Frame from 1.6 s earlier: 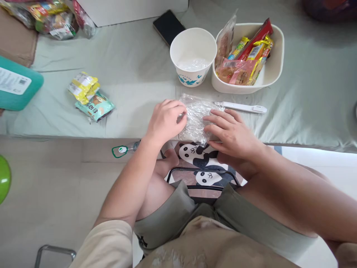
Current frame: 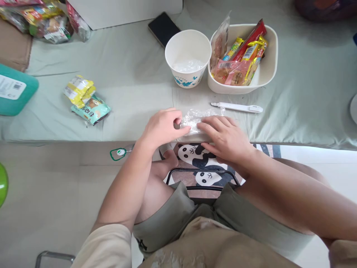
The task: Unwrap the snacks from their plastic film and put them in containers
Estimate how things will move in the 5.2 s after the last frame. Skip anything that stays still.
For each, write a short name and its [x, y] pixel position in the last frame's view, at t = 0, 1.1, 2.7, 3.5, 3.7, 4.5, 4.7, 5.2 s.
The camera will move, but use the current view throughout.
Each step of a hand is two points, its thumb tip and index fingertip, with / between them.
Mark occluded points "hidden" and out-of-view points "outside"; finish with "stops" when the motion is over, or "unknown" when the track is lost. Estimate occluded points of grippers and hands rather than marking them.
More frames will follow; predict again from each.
clear plastic film: [196, 121] [203, 121] [190, 61] [185, 63] stops
clear plastic film: [79, 91] [79, 91] hidden [77, 92] [75, 92] [109, 73] [163, 102] [192, 105]
yellow wafer packet: [79, 90] [79, 90] hidden [77, 92] [75, 92] [109, 73] [163, 102] [192, 105]
left hand: [187, 127]/[175, 126] [198, 120]/[197, 114] [173, 30]/[194, 44] [110, 105]/[107, 101] [110, 103]/[106, 101] [106, 88]/[106, 88] [156, 101]/[147, 90] [187, 113]/[186, 94]
right hand: [204, 139]/[199, 131] [208, 116]/[207, 115] [211, 103]/[212, 98] [149, 126]/[144, 123] [149, 126]/[144, 125] [164, 119]/[160, 117] [188, 115]/[184, 111] [234, 113]/[233, 110]

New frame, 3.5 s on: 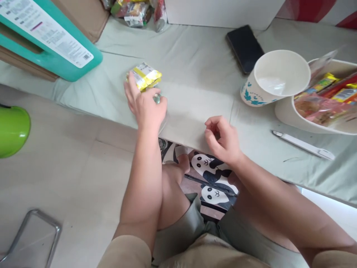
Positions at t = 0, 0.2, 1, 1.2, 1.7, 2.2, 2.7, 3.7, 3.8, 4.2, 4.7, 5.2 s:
clear plastic film: [146, 76] [143, 75] [215, 71] [236, 114] [269, 127] [279, 118] [272, 121] [263, 136] [267, 139] [249, 129] [262, 132] [262, 132]
yellow wafer packet: [146, 76] [143, 75] [215, 71] [235, 114] [269, 127] [279, 118] [271, 120] [263, 136] [269, 140] [264, 137] [261, 132] [262, 132]
white utility knife: [303, 145] [303, 145] [303, 145] [303, 145] [296, 143] [301, 146] [289, 148] [317, 148] stops
left hand: [168, 97]/[164, 93] [168, 95]/[163, 92] [205, 86]/[191, 84] [222, 109]/[218, 96] [248, 130]/[259, 112] [266, 129]/[259, 104] [258, 129]/[255, 110] [245, 129]/[246, 128] [251, 126]/[248, 129] [213, 116]/[217, 112] [201, 108]/[202, 110] [224, 118]/[226, 119]
right hand: [208, 132]/[206, 129] [207, 132]/[204, 130] [235, 132]/[234, 130] [261, 136]/[262, 132] [299, 147]/[295, 142] [297, 139]/[290, 143] [276, 142]/[273, 145] [266, 149]/[263, 137] [257, 152]/[259, 136] [284, 143]/[279, 149] [312, 149]/[314, 133] [287, 143]/[279, 139]

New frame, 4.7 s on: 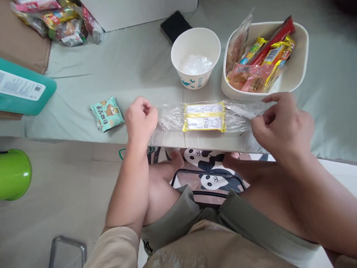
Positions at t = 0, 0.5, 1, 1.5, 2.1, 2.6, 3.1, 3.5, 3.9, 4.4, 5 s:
clear plastic film: [204, 118] [204, 117] [201, 115] [205, 114] [203, 130] [200, 133] [192, 133] [192, 133] [183, 132] [173, 129] [186, 128]
yellow wafer packet: [204, 118] [205, 117] [201, 115] [201, 112] [201, 116] [201, 116] [201, 116] [197, 117] [200, 116] [197, 134] [201, 130]
left hand: [152, 110]/[152, 111] [173, 113]/[177, 113] [165, 105]/[167, 107] [171, 112]/[171, 115] [172, 131]/[168, 130] [173, 132]/[171, 134] [168, 115]/[166, 96] [158, 122]/[160, 100] [166, 102]/[159, 86] [160, 98]/[160, 93] [171, 95]/[174, 99]
right hand: [258, 119]/[256, 104] [233, 120]/[229, 119] [232, 118]/[228, 121] [240, 115]/[238, 107] [232, 140]/[228, 144] [232, 132]/[223, 118] [210, 129]/[204, 108] [202, 127]/[196, 104] [201, 133]/[198, 105] [203, 143]/[192, 123] [205, 143]/[195, 119]

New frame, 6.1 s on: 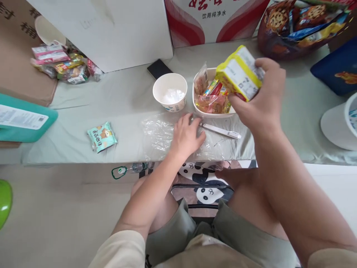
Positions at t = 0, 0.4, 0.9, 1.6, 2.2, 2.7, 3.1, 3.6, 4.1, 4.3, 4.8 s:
clear plastic film: [168, 136] [169, 137] [170, 135] [170, 137] [169, 136] [170, 135] [165, 136] [178, 143] [173, 144] [176, 144] [175, 140]
yellow wafer packet: [243, 72] [218, 74] [251, 59] [231, 98] [224, 102] [226, 102] [232, 103] stops
yellow wafer packet: [231, 82] [211, 88] [222, 84] stops
left hand: [201, 132]/[200, 120] [202, 132]/[201, 122] [202, 132]/[201, 122] [201, 132]/[201, 122] [202, 132]/[201, 121] [202, 132]/[200, 122] [196, 131]/[196, 119] [170, 141]/[174, 134] [160, 152]/[162, 138] [162, 149]/[164, 133] [159, 145]/[162, 129]
right hand: [232, 94]/[249, 61] [214, 91]/[222, 63] [212, 117]/[210, 86] [224, 103]/[228, 98] [227, 105]/[224, 91] [230, 104]/[229, 94] [216, 118]/[214, 121] [193, 149]/[183, 136] [189, 169]/[181, 165] [193, 185]/[184, 184] [194, 172]/[180, 168]

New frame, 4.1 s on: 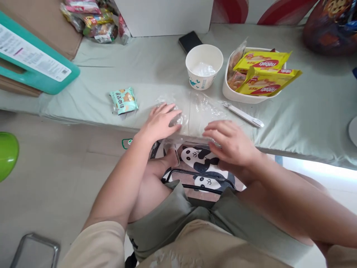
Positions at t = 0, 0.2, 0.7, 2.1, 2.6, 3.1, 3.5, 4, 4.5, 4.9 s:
clear plastic film: [195, 116] [196, 118] [196, 114] [212, 118] [199, 116] [206, 124] [199, 126] [199, 123] [200, 124] [198, 121]
left hand: [178, 124]/[180, 112] [180, 121]/[183, 107] [179, 116]/[184, 102] [191, 127]/[197, 124] [180, 119]/[181, 123] [176, 121]/[182, 122] [169, 123]/[172, 129] [167, 116]/[167, 117] [179, 124]/[174, 122] [172, 115]/[168, 119]
right hand: [208, 142]/[200, 136] [204, 161]/[195, 159] [208, 148]/[195, 143] [249, 117]/[246, 115] [230, 135]/[231, 134] [241, 120]/[242, 118] [232, 121]/[231, 123] [230, 118]/[228, 119] unknown

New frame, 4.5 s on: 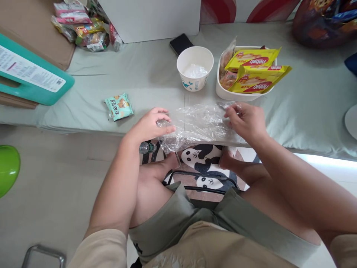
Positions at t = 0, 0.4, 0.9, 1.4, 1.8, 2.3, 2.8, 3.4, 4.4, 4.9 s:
clear plastic film: [196, 126] [193, 123] [189, 127] [184, 127] [188, 127] [189, 145] [199, 127] [207, 133] [207, 119] [203, 116]
left hand: [174, 127]/[171, 125] [168, 118]/[164, 123] [168, 123]/[166, 121] [159, 132]/[161, 125] [162, 133]/[166, 120] [185, 122]/[182, 118] [183, 119]/[182, 108] [175, 128]/[189, 117] [192, 124]/[186, 136] [191, 117]/[178, 126]

